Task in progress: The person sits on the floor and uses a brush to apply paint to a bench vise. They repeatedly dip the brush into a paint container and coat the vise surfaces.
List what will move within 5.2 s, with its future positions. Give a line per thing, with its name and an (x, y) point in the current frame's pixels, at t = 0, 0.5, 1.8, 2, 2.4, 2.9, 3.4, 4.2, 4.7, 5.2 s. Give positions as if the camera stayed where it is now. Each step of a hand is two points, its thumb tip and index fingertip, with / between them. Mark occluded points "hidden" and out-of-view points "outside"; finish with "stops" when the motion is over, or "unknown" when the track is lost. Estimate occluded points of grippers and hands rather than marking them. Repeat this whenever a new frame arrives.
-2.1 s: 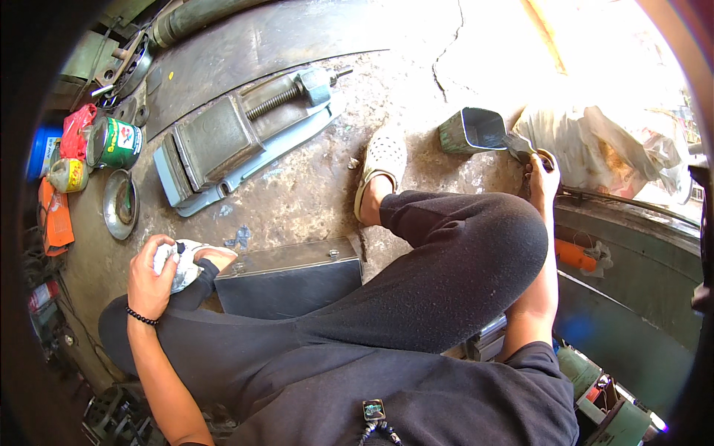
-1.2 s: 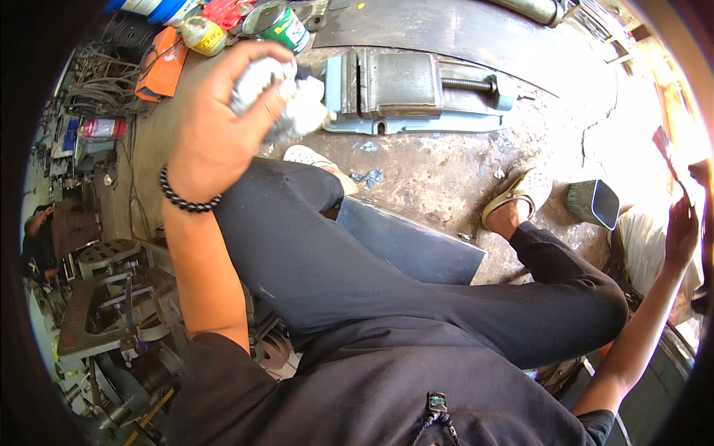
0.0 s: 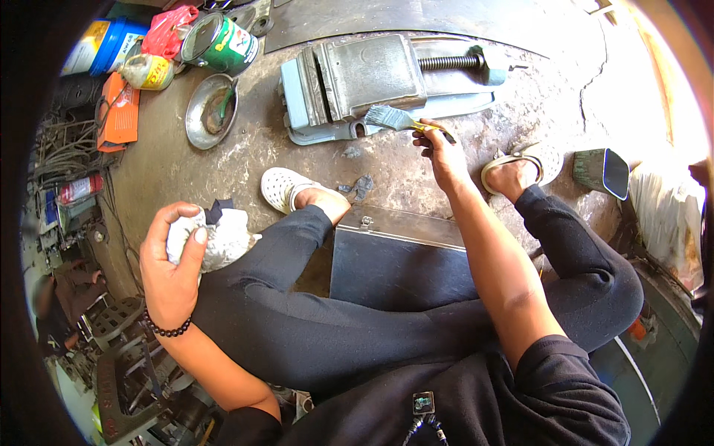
paintbrush with yellow and black handle: (409, 123) (459, 132) (404, 126) (409, 124) (420, 122) (415, 135) (458, 126) (409, 130) (391, 136) (449, 123)
crumpled white rag: (212, 236) (221, 225) (229, 230) (230, 231) (229, 231) (227, 236) (227, 239) (220, 248) stops
left hand: (199, 230)/(193, 213) (204, 230)/(199, 205) (219, 232)/(211, 210) (219, 233)/(212, 211) (218, 236)/(212, 212) (215, 243)/(208, 218) (215, 246)/(208, 223) (210, 256)/(200, 234) (212, 254)/(202, 232) (213, 252)/(205, 229)
right hand: (426, 129)/(421, 122) (469, 141)/(465, 131) (416, 134)/(411, 124) (419, 131)/(415, 122) (431, 128)/(430, 119) (427, 142)/(423, 133) (468, 136)/(468, 128) (406, 140)/(415, 131) (400, 146)/(401, 136) (455, 135)/(458, 126)

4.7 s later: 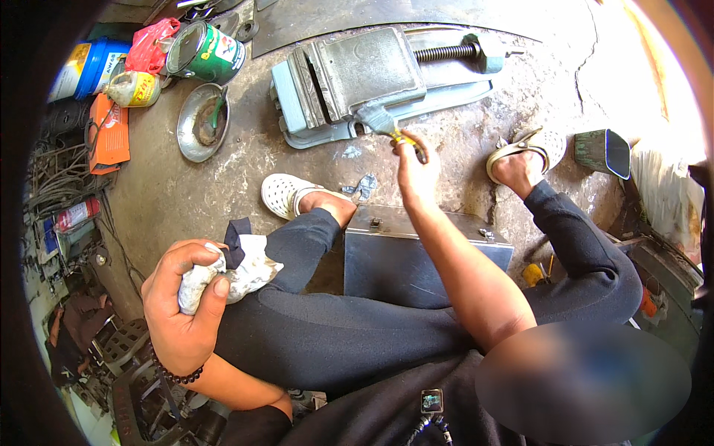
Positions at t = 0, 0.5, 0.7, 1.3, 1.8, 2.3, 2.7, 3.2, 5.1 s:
paintbrush with yellow and black handle: (393, 133) (451, 115) (450, 122) (376, 139) (405, 136) (383, 132) (391, 129) (383, 128) (369, 132)
right hand: (403, 142)/(403, 132) (458, 127)/(460, 118) (453, 133)/(456, 123) (383, 150)/(388, 140) (414, 144)/(413, 138) (395, 134)/(394, 139) (405, 132)/(406, 134) (387, 132)/(389, 132) (368, 143)/(375, 138)

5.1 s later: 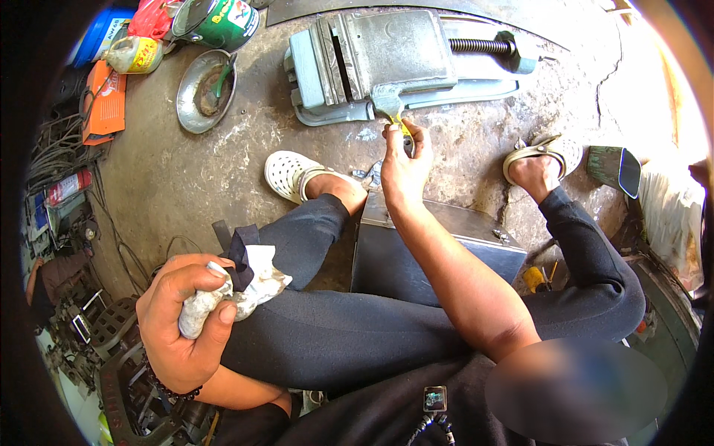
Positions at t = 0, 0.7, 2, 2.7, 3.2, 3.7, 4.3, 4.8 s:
paintbrush with yellow and black handle: (395, 116) (421, 111) (450, 108) (412, 122) (408, 128) (428, 113) (459, 113) (495, 110)
right hand: (393, 128)/(399, 124) (427, 121)/(428, 118) (459, 119)/(460, 114) (423, 132)/(422, 126) (417, 136)/(417, 131) (435, 124)/(432, 117) (465, 125)/(464, 117) (499, 118)/(498, 112)

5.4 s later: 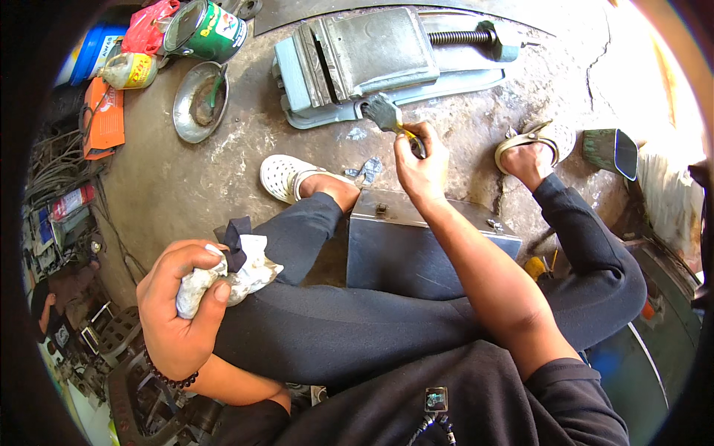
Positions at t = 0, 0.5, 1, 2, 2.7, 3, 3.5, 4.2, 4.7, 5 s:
paintbrush with yellow and black handle: (397, 127) (386, 117) (381, 114) (388, 118) (418, 115) (386, 125) (467, 110) (398, 114) (463, 102) (488, 101)
crumpled white rag: (229, 271) (230, 268) (232, 264) (233, 265) (235, 274) (232, 269) (236, 264) (240, 260) stops
left hand: (220, 284)/(209, 257) (219, 283)/(208, 257) (222, 281)/(210, 251) (223, 281)/(210, 252) (221, 289)/(208, 261) (216, 283)/(206, 256) (217, 277)/(210, 249) (221, 269)/(217, 242) stops
right hand: (401, 136)/(404, 130) (389, 122)/(393, 116) (384, 124)/(388, 115) (397, 134)/(396, 122) (421, 126)/(424, 119) (398, 133)/(398, 122) (468, 120)/(472, 113) (408, 123)/(407, 114) (467, 112)/(471, 105) (491, 113)/(492, 105)

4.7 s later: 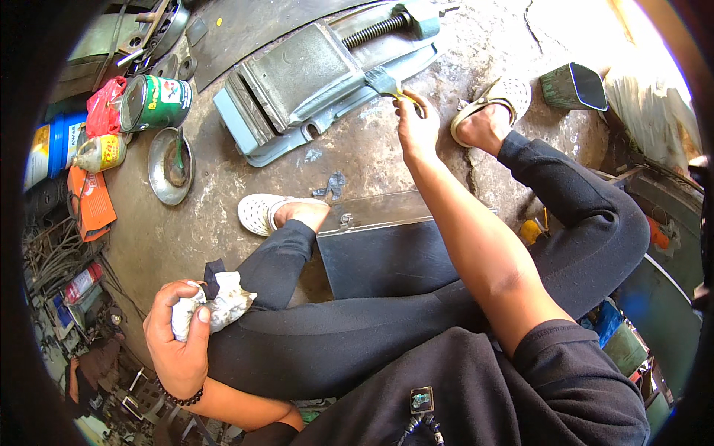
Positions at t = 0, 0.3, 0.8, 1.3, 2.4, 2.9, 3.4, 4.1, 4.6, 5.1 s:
paintbrush with yellow and black handle: (396, 93) (416, 83) (403, 95) (324, 138) (403, 3) outside outside (368, 47) outside (362, 48)
crumpled white rag: (214, 302) (214, 300) (213, 298) (211, 305) (207, 287) (202, 215) (202, 185) (205, 187) (210, 183) (212, 184)
left hand: (200, 312)/(191, 292) (200, 310)/(191, 289) (202, 309)/(192, 287) (203, 316)/(193, 296) (202, 297)/(189, 272) (197, 227)/(187, 207) (198, 197)/(189, 182) (204, 195)/(191, 184) (208, 191)/(194, 180) (208, 194)/(195, 178)
right hand: (403, 101)/(406, 92) (422, 94)/(423, 86) (409, 104)/(411, 96) (330, 147)/(333, 136) outside outside (342, 0)/outside (389, 57)/(372, 45) outside (376, 63)/(377, 53)

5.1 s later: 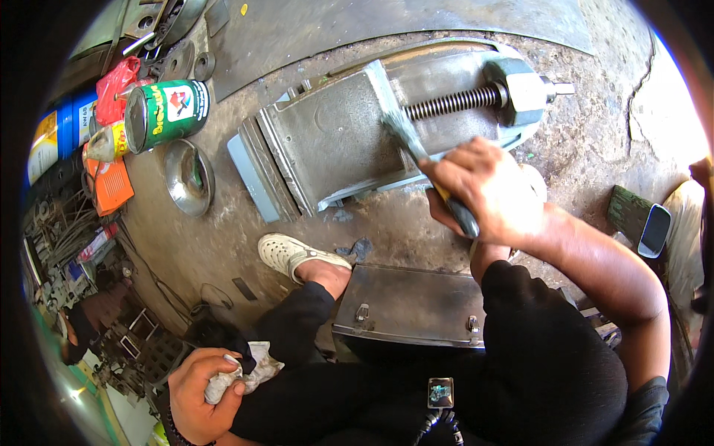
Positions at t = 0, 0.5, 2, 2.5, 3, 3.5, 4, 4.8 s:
paintbrush with yellow and black handle: (427, 167) (444, 205) outside (446, 142) (316, 2) (300, 35) (290, 39) outside
crumpled white rag: (244, 371) (243, 375) (238, 359) (219, 334) (212, 342) (205, 333) (203, 326) (202, 328)
left hand: (245, 384)/(227, 366) (245, 388)/(229, 370) (237, 375)/(224, 355) (217, 348)/(206, 328) (224, 356)/(207, 329) (215, 351)/(200, 323) (212, 344)/(199, 318) (206, 344)/(193, 318)
right hand: (438, 202)/(445, 187) (450, 221)/(456, 205) (376, 11)/outside (447, 146)/(447, 135) outside/(333, 2) (290, 28)/(308, 37) (279, 31)/(299, 40) outside

